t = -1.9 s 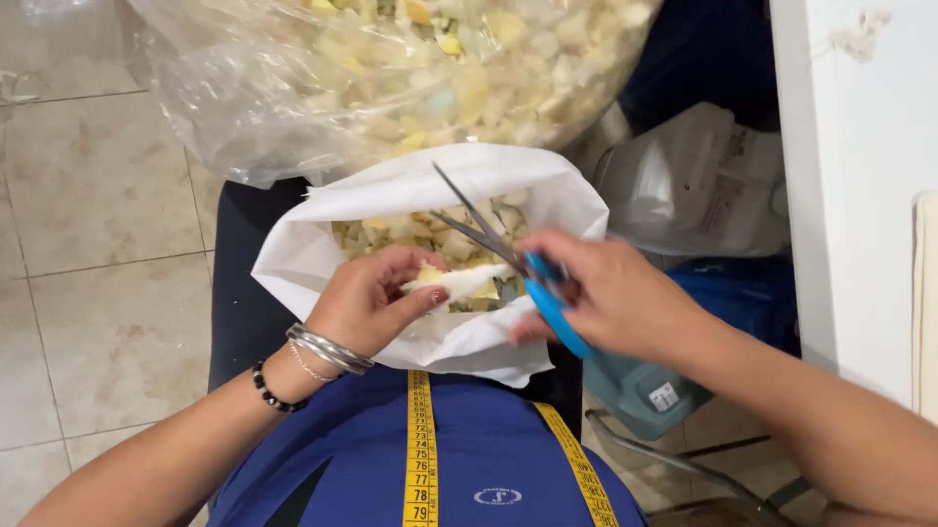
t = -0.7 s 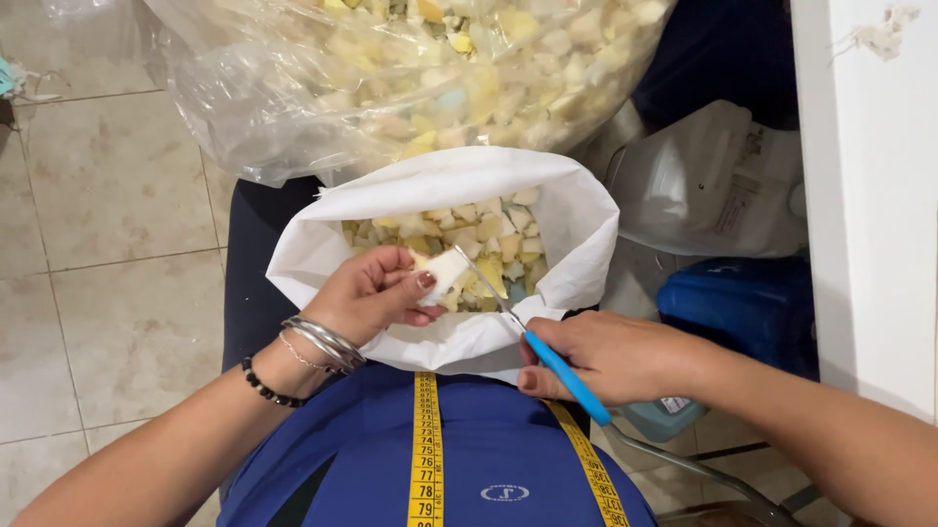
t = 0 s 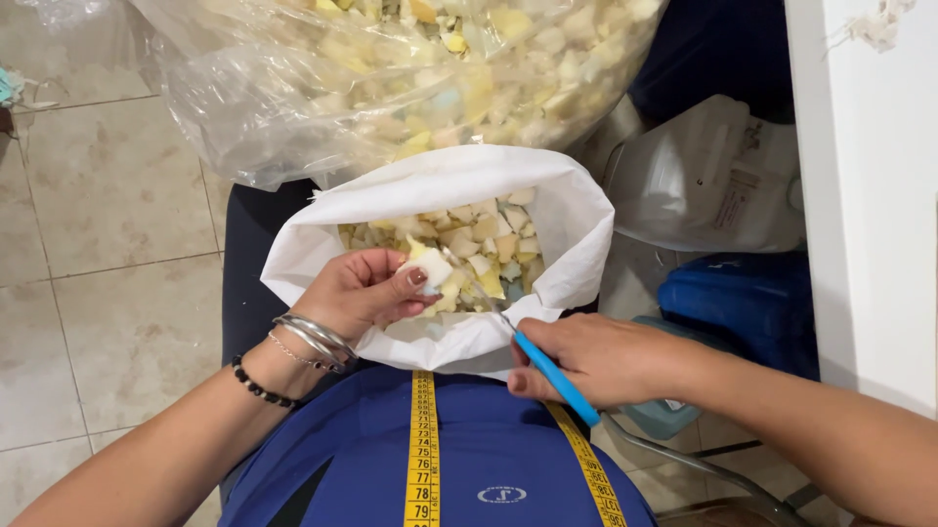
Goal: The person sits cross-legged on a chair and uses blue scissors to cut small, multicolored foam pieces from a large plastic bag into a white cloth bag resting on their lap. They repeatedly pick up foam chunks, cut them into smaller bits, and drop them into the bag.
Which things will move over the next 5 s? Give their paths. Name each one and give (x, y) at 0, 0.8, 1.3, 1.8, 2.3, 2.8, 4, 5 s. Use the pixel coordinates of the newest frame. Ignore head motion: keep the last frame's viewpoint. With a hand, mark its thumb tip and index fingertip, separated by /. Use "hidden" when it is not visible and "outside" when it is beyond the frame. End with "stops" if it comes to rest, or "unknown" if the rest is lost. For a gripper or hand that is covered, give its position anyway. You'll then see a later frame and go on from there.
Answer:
blue-handled scissors: (509, 328) (492, 347) (542, 289) (519, 332) (498, 338) (544, 279) (506, 325) (505, 333)
long white and yellow foam piece: (428, 268) (464, 339) hidden hidden hidden hidden hidden hidden
small yellow foam chunk: hidden hidden hidden (474, 284) (446, 301) hidden hidden hidden
flat pale yellow foam piece: hidden hidden hidden hidden hidden hidden (446, 288) (471, 282)
left hand: (422, 277)/(426, 275) (464, 339)/(460, 341) (464, 306)/(453, 270) (449, 283)/(446, 272) (434, 293)/(424, 284) (502, 304)/(501, 282) (441, 293)/(416, 267) (462, 288)/(448, 287)
right hand: (496, 374)/(534, 371) (487, 394)/(522, 386) (527, 333)/(569, 343) (513, 384)/(551, 370) (487, 376)/(534, 382) (537, 328)/(554, 322) (493, 370)/(546, 364) (490, 378)/(519, 374)

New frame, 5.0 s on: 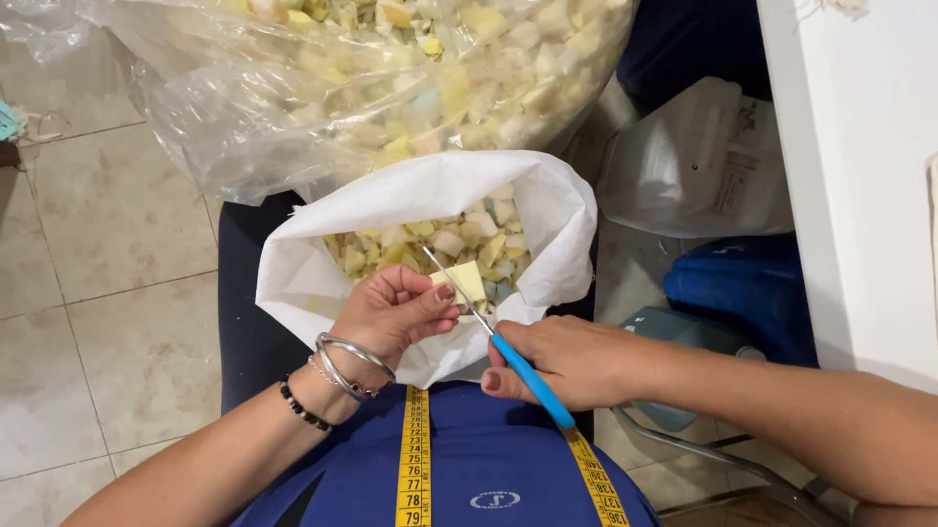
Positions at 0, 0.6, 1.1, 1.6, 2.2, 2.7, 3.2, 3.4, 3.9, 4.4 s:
blue-handled scissors: (490, 332) (499, 319) (496, 303) (540, 259) (559, 223) (551, 236) (569, 179) (584, 167) (513, 248) (529, 239)
handful of mixed foam pieces: hidden hidden hidden hidden hidden outside outside outside (434, 251) (445, 277)
left hand: (449, 291)/(436, 290) (415, 277)/(395, 264) (399, 254)/(416, 232) (407, 252)/(418, 266) (432, 74)/outside (413, 64)/(411, 34) outside outside (451, 279)/(465, 240) (414, 308)/(438, 218)
right hand: (474, 378)/(509, 373) (484, 361)/(526, 373) (503, 368)/(521, 302) (514, 323)/(514, 266) (544, 227)/(512, 251) (520, 275)/(506, 253) (529, 235)/(535, 193) (531, 227)/(545, 160) (493, 297)/(511, 214) (498, 285)/(520, 208)

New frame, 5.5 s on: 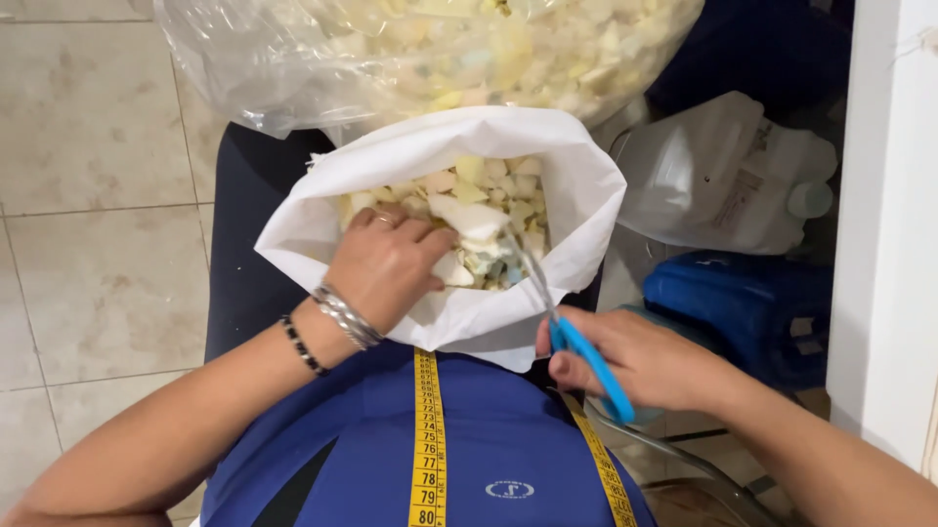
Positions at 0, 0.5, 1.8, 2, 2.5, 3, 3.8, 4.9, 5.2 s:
blue-handled scissors: (554, 316) (567, 308) (536, 324) (542, 320) (536, 320) (534, 327) (561, 311) (533, 336) (527, 330)
oblong white foam piece: (469, 218) (482, 220) (475, 273) (458, 261) (465, 263) (495, 266) hidden hidden hidden
white and pale blue foam piece: hidden hidden hidden hidden hidden hidden (462, 228) (456, 233) (491, 264)
left hand: (439, 285)/(451, 241) (464, 217)/(470, 205) (450, 293)/(467, 281) (436, 272)/(446, 250) (448, 255)/(461, 247) (477, 275)/(482, 268) (434, 227)/(428, 212) (451, 250)/(444, 263) (486, 286)/(483, 296)
right hand: (538, 355)/(564, 361) (551, 344)/(571, 363) (518, 367)/(546, 372) (528, 365)/(553, 368) (524, 361)/(551, 363) (521, 370)/(543, 369) (543, 349)/(560, 355) (522, 386)/(532, 371) (512, 370)/(536, 371)

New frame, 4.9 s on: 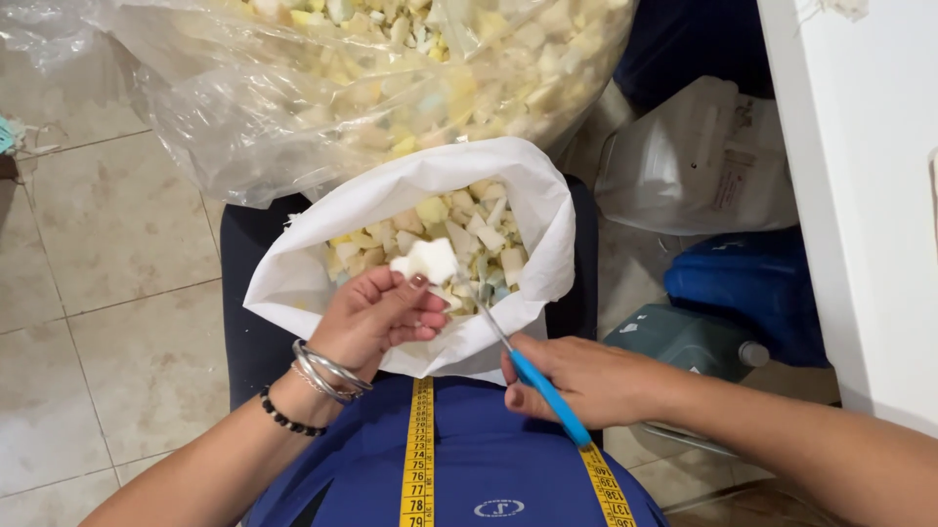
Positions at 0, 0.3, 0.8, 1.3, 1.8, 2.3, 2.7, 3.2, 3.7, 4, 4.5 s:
blue-handled scissors: (509, 348) (505, 343) (533, 313) (543, 281) (546, 289) (516, 342) (510, 341) (502, 345) (509, 357) (501, 348) (507, 348)
white and pale blue foam piece: (427, 263) (463, 287) hidden hidden hidden hidden hidden hidden hidden hidden hidden
flat cream foam piece: hidden hidden outside outside outside (454, 292) (421, 287) (436, 306) (430, 311) (434, 313) (441, 306)
left hand: (423, 280)/(421, 293) (462, 308)/(462, 318) (409, 308)/(458, 266) outside (379, 29)/outside (438, 329)/(441, 304) (416, 310)/(408, 298) (438, 322)/(436, 295) (426, 311)/(432, 282) (431, 316)/(397, 283) (436, 312)/(426, 292)
right hand: (501, 397)/(516, 383) (492, 384)/(522, 382) (522, 364)/(534, 353) (536, 331)/(533, 309) (531, 346)/(541, 320) (505, 399)/(528, 378) (502, 386)/(528, 383) (495, 391)/(532, 378) (510, 412)/(531, 379) (499, 396)/(532, 381) (495, 406)/(526, 378)

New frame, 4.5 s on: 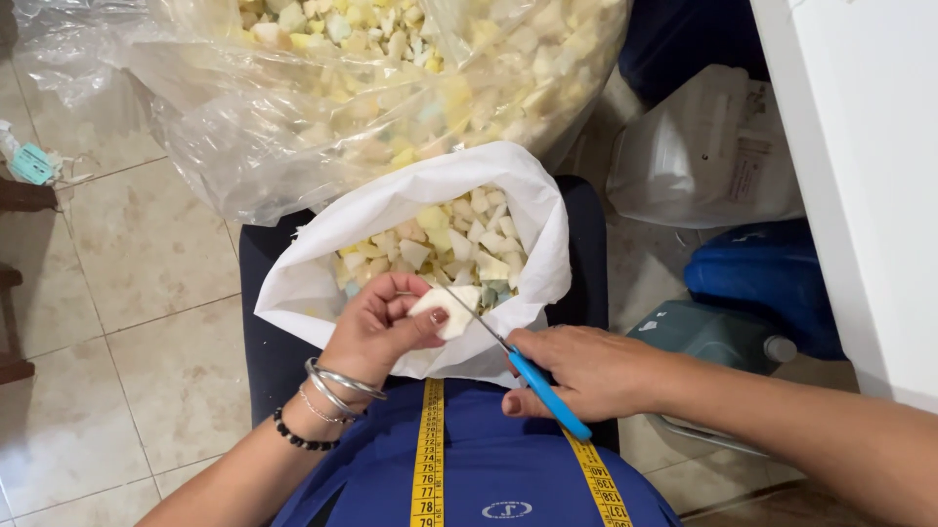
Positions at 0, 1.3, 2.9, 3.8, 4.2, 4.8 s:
blue-handled scissors: (509, 350) (503, 354) (507, 318) (510, 308) (518, 302) (532, 296)
flat cream foam piece: (446, 310) (460, 297) hidden hidden hidden hidden
handful of yellow, white and blue foam: hidden hidden hidden hidden outside (374, 183)
left hand: (439, 317)/(429, 297) (446, 314)/(429, 306) (453, 51)/(454, 67) (416, 103)/(417, 100) outside (362, 166)/(363, 145)
right hand: (497, 408)/(530, 379) (494, 403)/(516, 382) (514, 376)/(517, 316) (510, 384)/(529, 321) (509, 365)/(532, 322) (520, 347)/(518, 331)

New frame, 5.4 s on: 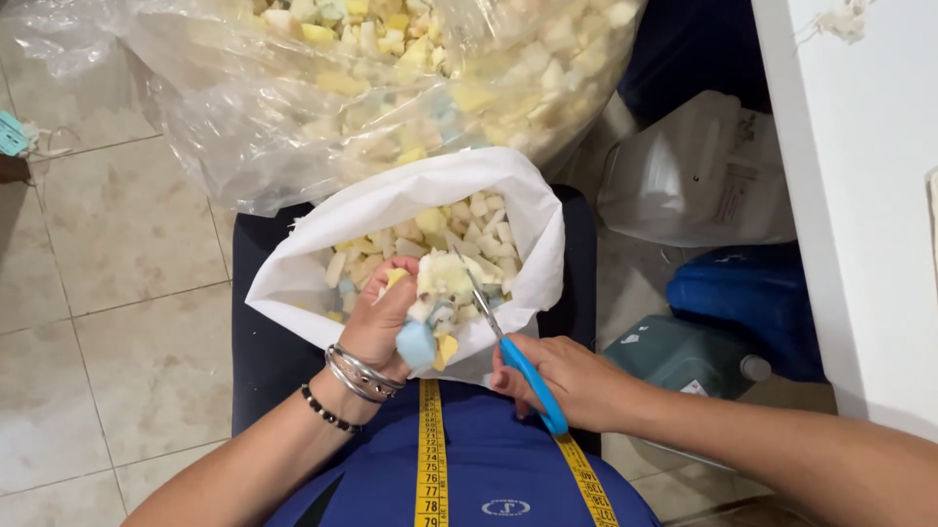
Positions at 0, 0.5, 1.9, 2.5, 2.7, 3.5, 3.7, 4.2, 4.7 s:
blue-handled scissors: (500, 337) (500, 337) (504, 326) (503, 335) (498, 344) (499, 341) (497, 336) (505, 323) (511, 320)
handful of yellow, white and blue foam: (429, 305) (415, 297) (430, 297) (403, 294) (401, 309) (411, 301) (404, 299) (397, 293) (405, 269)
left hand: (423, 280)/(413, 275) (410, 272)/(399, 264) (459, 277)/(456, 272) (430, 281)/(436, 265) (450, 296)/(448, 278) (464, 288)/(454, 281) (455, 288)/(447, 281) (448, 281)/(439, 275) (443, 227)/(436, 234)
right hand: (490, 374)/(503, 383) (499, 369)/(498, 388) (485, 364)/(527, 373) (491, 369)/(517, 380) (489, 384)/(511, 381) (486, 378)/(516, 383) (487, 372)/(514, 384) (489, 350)/(514, 379) (506, 329)/(510, 388)

